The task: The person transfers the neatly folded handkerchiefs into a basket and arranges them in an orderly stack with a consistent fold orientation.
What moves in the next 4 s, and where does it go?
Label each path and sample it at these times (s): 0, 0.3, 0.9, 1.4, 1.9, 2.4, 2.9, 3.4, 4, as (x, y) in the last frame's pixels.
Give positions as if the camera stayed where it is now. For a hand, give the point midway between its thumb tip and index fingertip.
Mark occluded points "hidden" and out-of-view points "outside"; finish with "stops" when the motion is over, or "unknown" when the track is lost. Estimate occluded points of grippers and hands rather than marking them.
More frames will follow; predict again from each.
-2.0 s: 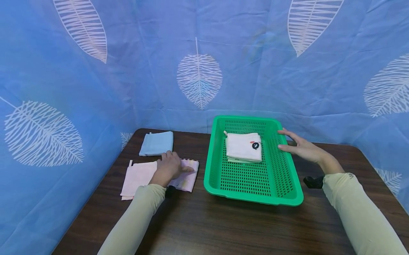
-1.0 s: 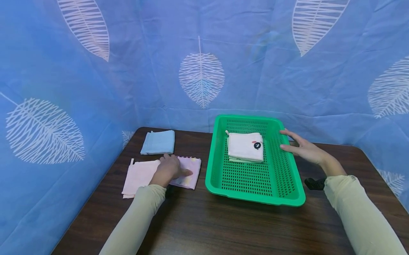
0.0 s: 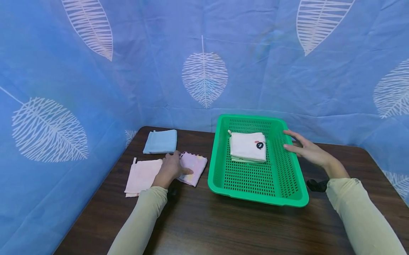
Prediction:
lilac patterned handkerchief: (190, 169) (191, 167) (190, 165) (190, 165) (191, 163) (191, 161) (186, 150) (187, 139) (192, 128)
left hand: (190, 163) (191, 161) (188, 160) (184, 156) (186, 154) (187, 152) (182, 143) (183, 134) (183, 124)

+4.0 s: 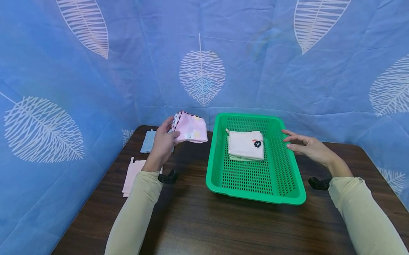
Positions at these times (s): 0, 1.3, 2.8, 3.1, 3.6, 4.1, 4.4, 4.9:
lilac patterned handkerchief: (189, 127) (216, 117) (250, 123) (251, 125) (250, 129) (251, 136) (250, 138) (249, 141)
left hand: (180, 123) (208, 113) (241, 117) (243, 119) (242, 122) (244, 129) (242, 131) (239, 129)

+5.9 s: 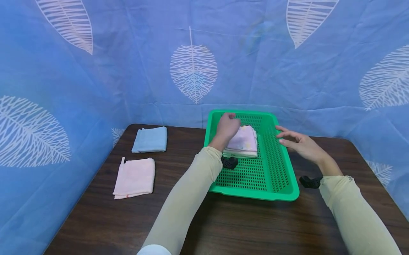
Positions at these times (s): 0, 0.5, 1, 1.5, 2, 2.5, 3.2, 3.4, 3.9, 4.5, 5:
left hand: (242, 117) (244, 104) (246, 104) (235, 106) (219, 107) (208, 105) (188, 108) (184, 109) (168, 111) (150, 118) (143, 126)

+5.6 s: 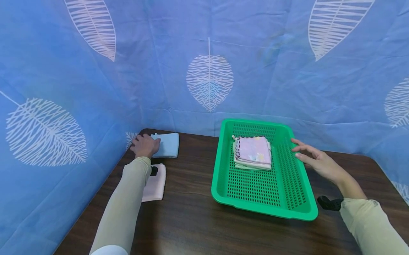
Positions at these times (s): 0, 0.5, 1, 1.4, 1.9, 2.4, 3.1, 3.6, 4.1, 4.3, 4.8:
light blue handkerchief: (162, 145) (162, 145) (162, 145) (162, 145) (163, 145) (164, 144) (164, 145) (165, 144) (166, 142) (167, 141) (168, 136)
left hand: (155, 138) (155, 141) (155, 142) (157, 141) (159, 143) (161, 144) (162, 145) (161, 142) (161, 139) (162, 137) (164, 133)

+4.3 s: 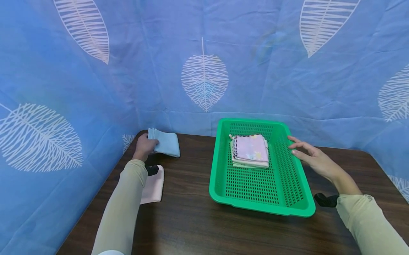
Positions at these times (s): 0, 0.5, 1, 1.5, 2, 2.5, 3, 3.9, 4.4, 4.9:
light blue handkerchief: (164, 142) (165, 137) (169, 135) (174, 133) (177, 131) (184, 125) (194, 122) (213, 120) (221, 119) (230, 120)
left hand: (159, 139) (161, 134) (165, 131) (169, 127) (171, 126) (176, 120) (187, 117) (204, 114) (212, 114) (218, 114)

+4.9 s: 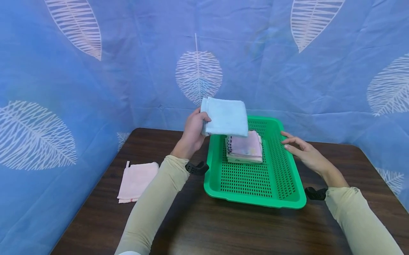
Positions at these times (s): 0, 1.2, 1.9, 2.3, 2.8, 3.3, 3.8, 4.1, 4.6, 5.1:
light blue handkerchief: (224, 117) (241, 118) (247, 121) (248, 120) (251, 124) (252, 130) (250, 132) (249, 136) (248, 138) (247, 139)
left hand: (212, 111) (229, 114) (237, 117) (238, 117) (240, 121) (242, 125) (242, 127) (242, 130) (241, 132) (240, 132)

